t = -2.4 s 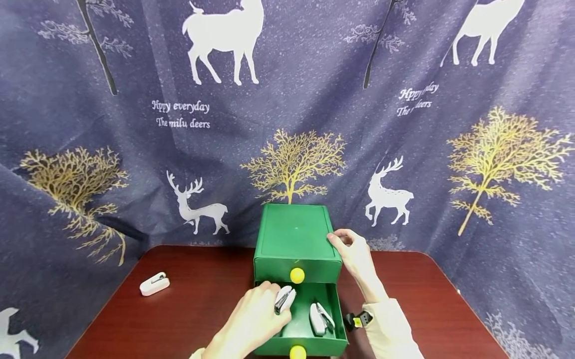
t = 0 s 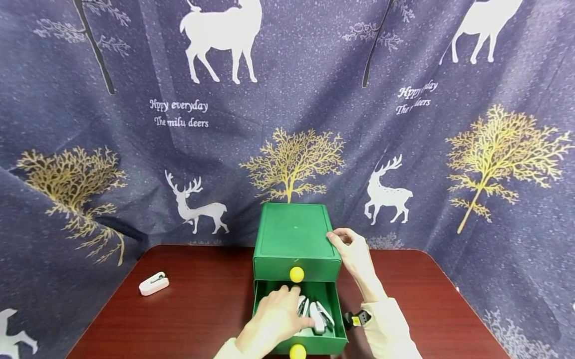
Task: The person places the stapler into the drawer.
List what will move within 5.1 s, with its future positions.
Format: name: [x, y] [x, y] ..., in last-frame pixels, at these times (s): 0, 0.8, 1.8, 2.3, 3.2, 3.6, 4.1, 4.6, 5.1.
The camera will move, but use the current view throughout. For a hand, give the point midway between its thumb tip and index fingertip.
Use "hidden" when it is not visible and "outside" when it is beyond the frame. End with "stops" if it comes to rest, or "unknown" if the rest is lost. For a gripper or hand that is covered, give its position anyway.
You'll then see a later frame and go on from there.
small white stapler: [154, 284] [154, 284] [154, 284] [154, 284] [163, 281] [162, 280] [163, 279] [164, 282] [170, 279]
left hand: [304, 313] [271, 297] [203, 291] [181, 286] [164, 284] [159, 284] [160, 284] [160, 287] [168, 281]

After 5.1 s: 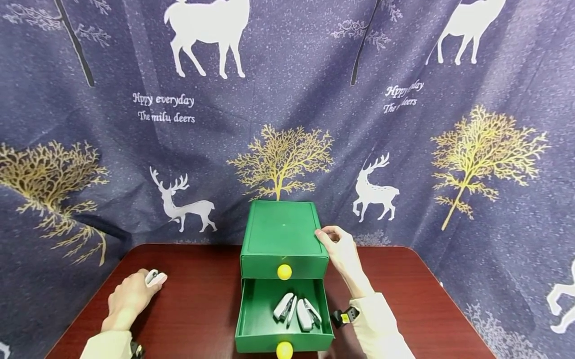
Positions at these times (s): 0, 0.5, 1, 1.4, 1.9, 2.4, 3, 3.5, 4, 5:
small white stapler: [155, 279] [177, 275] [199, 274] [215, 281] [231, 290] [253, 295] [265, 298] [267, 298] [269, 299] [269, 304]
left hand: [153, 281] [176, 276] [202, 273] [217, 281] [235, 291] [254, 297] [265, 304] [262, 303] [263, 305] [268, 305]

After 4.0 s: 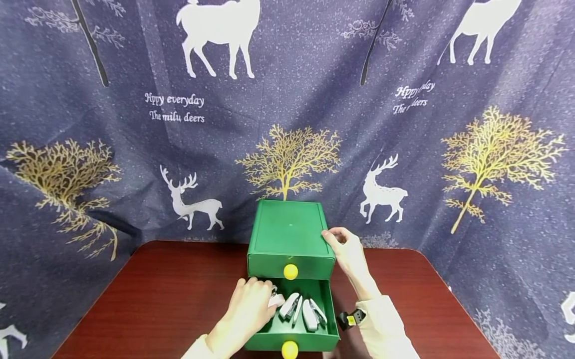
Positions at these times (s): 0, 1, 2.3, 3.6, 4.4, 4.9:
small white stapler: [291, 308] [291, 308] [291, 308] [291, 308] [290, 290] [289, 285]
small white stapler: [275, 298] [275, 303] [268, 303] [268, 303] [268, 288] [268, 282]
green drawer with yellow knob: [290, 322] [290, 322] [290, 322] [291, 322] [288, 307] [289, 300]
left hand: [269, 303] [273, 304] [275, 335] [292, 354] [289, 329] [288, 317]

